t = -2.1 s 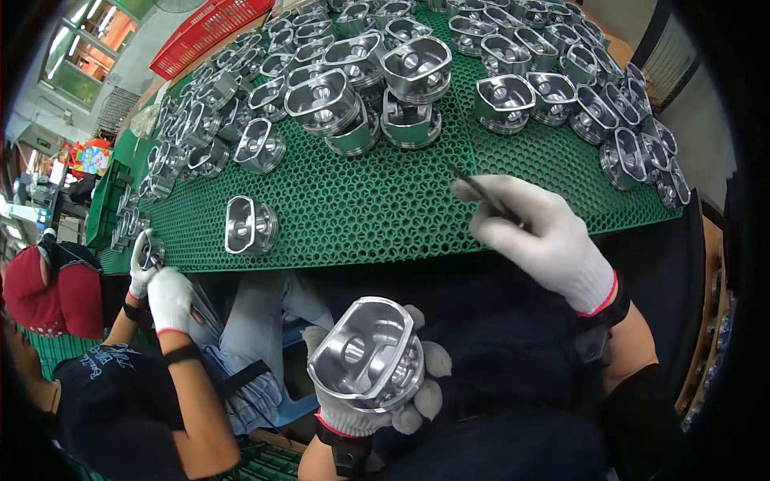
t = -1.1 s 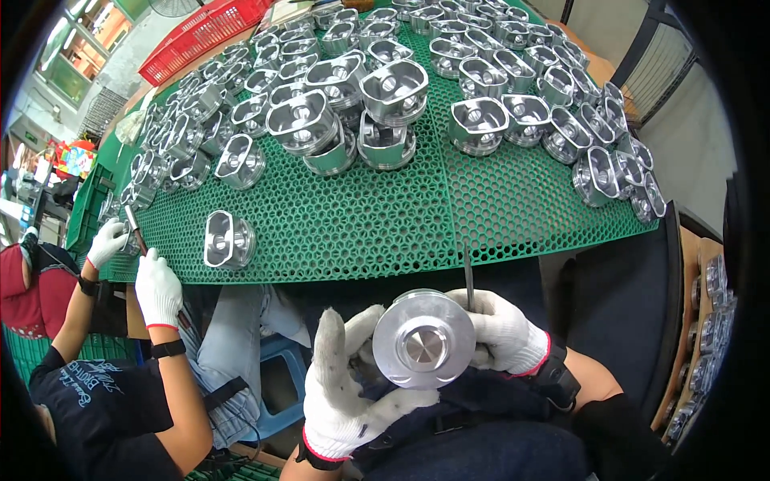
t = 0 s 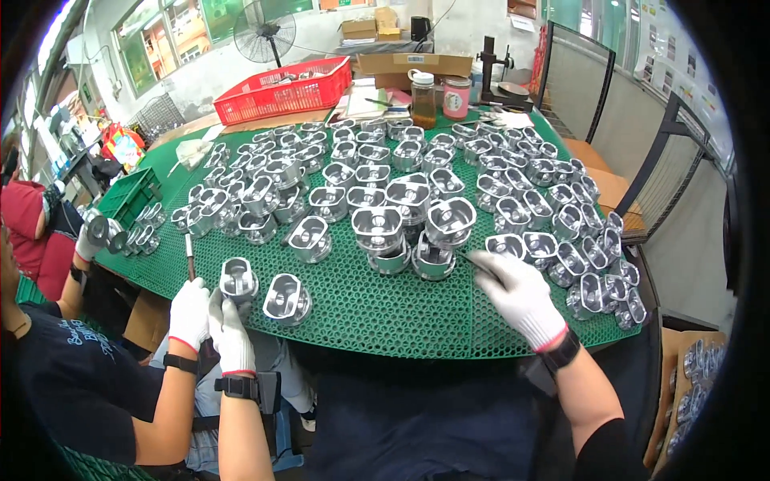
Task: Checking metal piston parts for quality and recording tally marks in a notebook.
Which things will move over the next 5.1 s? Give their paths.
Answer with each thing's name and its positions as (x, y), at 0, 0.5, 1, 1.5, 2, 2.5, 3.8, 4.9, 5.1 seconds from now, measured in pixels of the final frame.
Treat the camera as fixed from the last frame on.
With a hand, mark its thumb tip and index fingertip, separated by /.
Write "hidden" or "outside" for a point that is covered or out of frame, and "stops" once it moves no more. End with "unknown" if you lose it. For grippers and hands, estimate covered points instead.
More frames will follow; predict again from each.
thin metal deburring tool: (476, 263) (519, 278) (483, 416) (443, 425) (442, 440) (455, 401) (642, 406) (623, 434) (593, 441)
silver metal piston: (450, 224) (478, 272) (451, 380) (381, 417) (399, 424) (415, 429) (271, 365) (242, 288) (242, 288)
left hand: (227, 301)/(218, 288) (280, 405)/(275, 385) (362, 407)/(351, 370) (361, 432)/(351, 370) (395, 464)/(357, 388) (375, 415)/(395, 392) (242, 356)/(267, 347) (273, 371)/(265, 353) (304, 397)/(306, 378)
right hand: (480, 278)/(476, 255) (501, 277)/(487, 290) (470, 380)/(449, 398) (490, 416)/(457, 409) (483, 435)/(460, 429) (492, 398)/(480, 389) (609, 423)/(601, 416) (647, 424)/(648, 409) (587, 326)/(594, 305)

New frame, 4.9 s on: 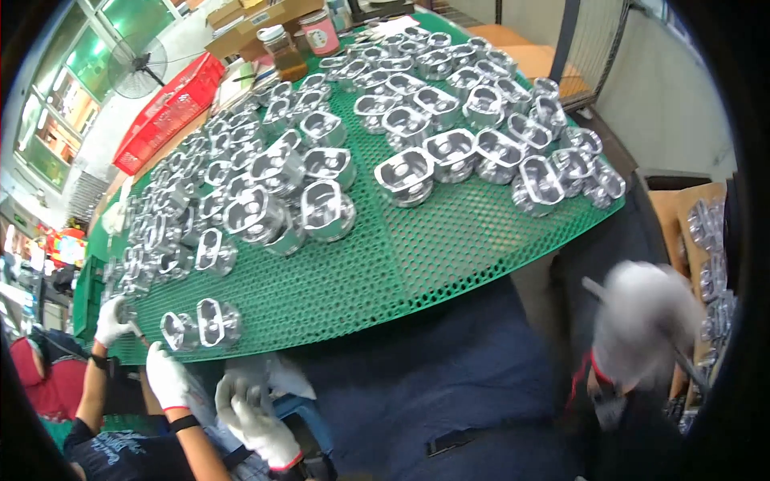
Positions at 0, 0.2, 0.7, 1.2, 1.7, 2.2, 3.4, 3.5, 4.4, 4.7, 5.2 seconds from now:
thin metal deburring tool: (644, 331) (596, 361) (392, 414) (360, 394) (357, 374) (350, 367) (424, 320) (409, 322) (402, 317) (378, 337) (426, 297)
silver metal piston: (538, 185) (515, 180) (348, 382) (312, 409) (333, 409) (344, 415) (293, 375) (300, 372) (367, 378) (343, 371) (206, 374)
left hand: (236, 387)/(232, 374) (258, 400)/(261, 382) (297, 402)/(303, 347) (302, 434)/(277, 377) (281, 408)/(323, 366) (271, 397)/(356, 367) (247, 386)/(312, 355) (266, 385)/(307, 348) (367, 427)/(294, 359) (381, 410)/(316, 352) (195, 376)/(198, 364)
right hand: (674, 310)/(668, 290) (521, 217)/(519, 187) (392, 405)/(365, 393) (398, 384)/(371, 376) (396, 362)/(374, 357) (385, 359)/(353, 349) (436, 336)/(420, 327) (417, 344)/(404, 328) (389, 357)/(380, 358) (362, 375)/(357, 361) (414, 321)/(406, 315)

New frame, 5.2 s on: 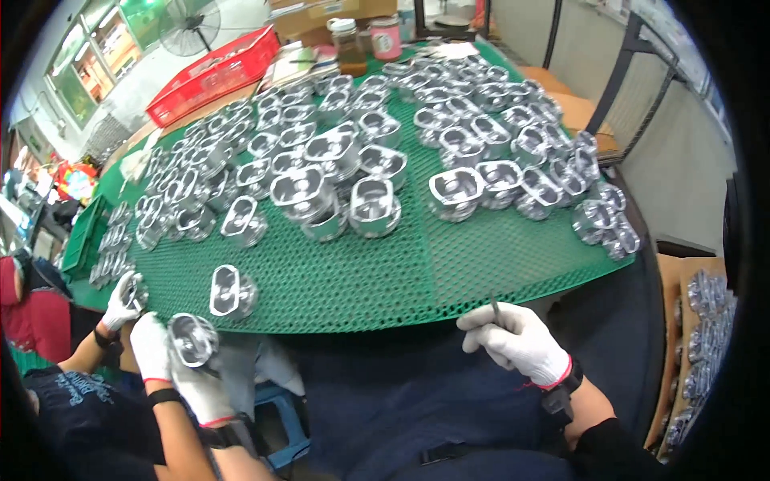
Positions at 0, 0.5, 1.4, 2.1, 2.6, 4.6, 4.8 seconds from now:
thin metal deburring tool: (496, 313) (472, 345) (416, 407) (403, 387) (454, 247) (453, 257) (456, 250)
silver metal piston: (192, 340) (193, 278) (193, 278) (193, 278) (193, 278) hidden hidden
silver metal piston: (456, 194) (462, 192) (358, 414) (385, 430) (361, 390) (278, 277) (278, 277)
left hand: (177, 339)/(181, 325) (214, 332)/(201, 315) (348, 443)/(321, 367) (312, 398)/(405, 384) (284, 366)/(367, 331) (204, 298)/(204, 271) (184, 277)/(185, 270)
right hand: (483, 333)/(468, 326) (486, 214)/(481, 194) (463, 400)/(438, 389) (464, 370)/(439, 362) (479, 254)/(467, 241) (468, 270)/(465, 252) (472, 266)/(469, 249)

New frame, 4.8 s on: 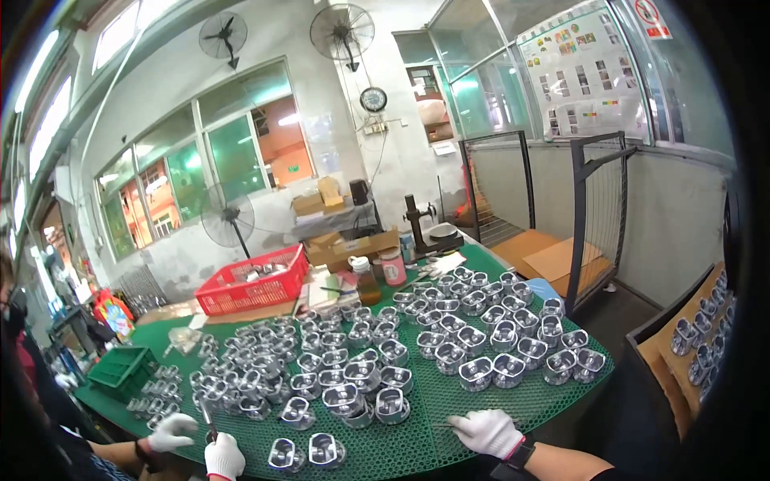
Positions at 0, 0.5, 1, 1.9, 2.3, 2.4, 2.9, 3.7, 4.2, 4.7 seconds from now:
thin metal deburring tool: (443, 424) (438, 431) (436, 429) (428, 424) (405, 440) outside outside (433, 469) (453, 469) (478, 446)
silver metal piston: (391, 405) (391, 405) (391, 405) (391, 405) (383, 427) (369, 465) (387, 480) outside (423, 463) (437, 464)
left hand: (232, 446)/(233, 442) (372, 480)/(373, 473) (369, 462)/(369, 457) (370, 463)/(365, 451) (358, 477)/(340, 455) (335, 477)/(348, 456) outside/(367, 468) (380, 474)/(431, 480) outside/(398, 451) outside/(391, 449)
right hand: (456, 432)/(452, 422) (455, 436)/(451, 427) (458, 432)/(453, 422) (435, 429)/(427, 417) (402, 447)/(396, 439) outside/(388, 478) outside/(441, 477) (470, 457)/(454, 451) outside/(439, 460) (460, 463)/(447, 469)

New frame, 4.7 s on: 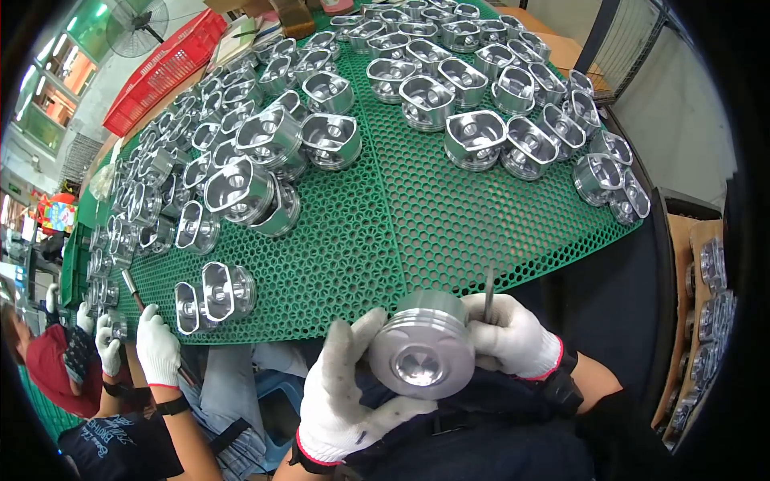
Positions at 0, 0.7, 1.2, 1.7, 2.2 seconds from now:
thin metal deburring tool: (488, 296) (513, 244) (500, 233) (517, 235) (510, 234)
silver metal piston: (421, 345) (295, 345) (303, 349) (244, 367) (167, 273)
left hand: (432, 407)/(325, 312) (232, 353)/(321, 309) (228, 359)/(332, 316) (185, 375)/(221, 317) (145, 279)/(150, 270)
right hand: (459, 330)/(433, 329) (477, 271)/(450, 254) (471, 263)/(449, 251) (489, 265)/(466, 251) (485, 263)/(463, 251)

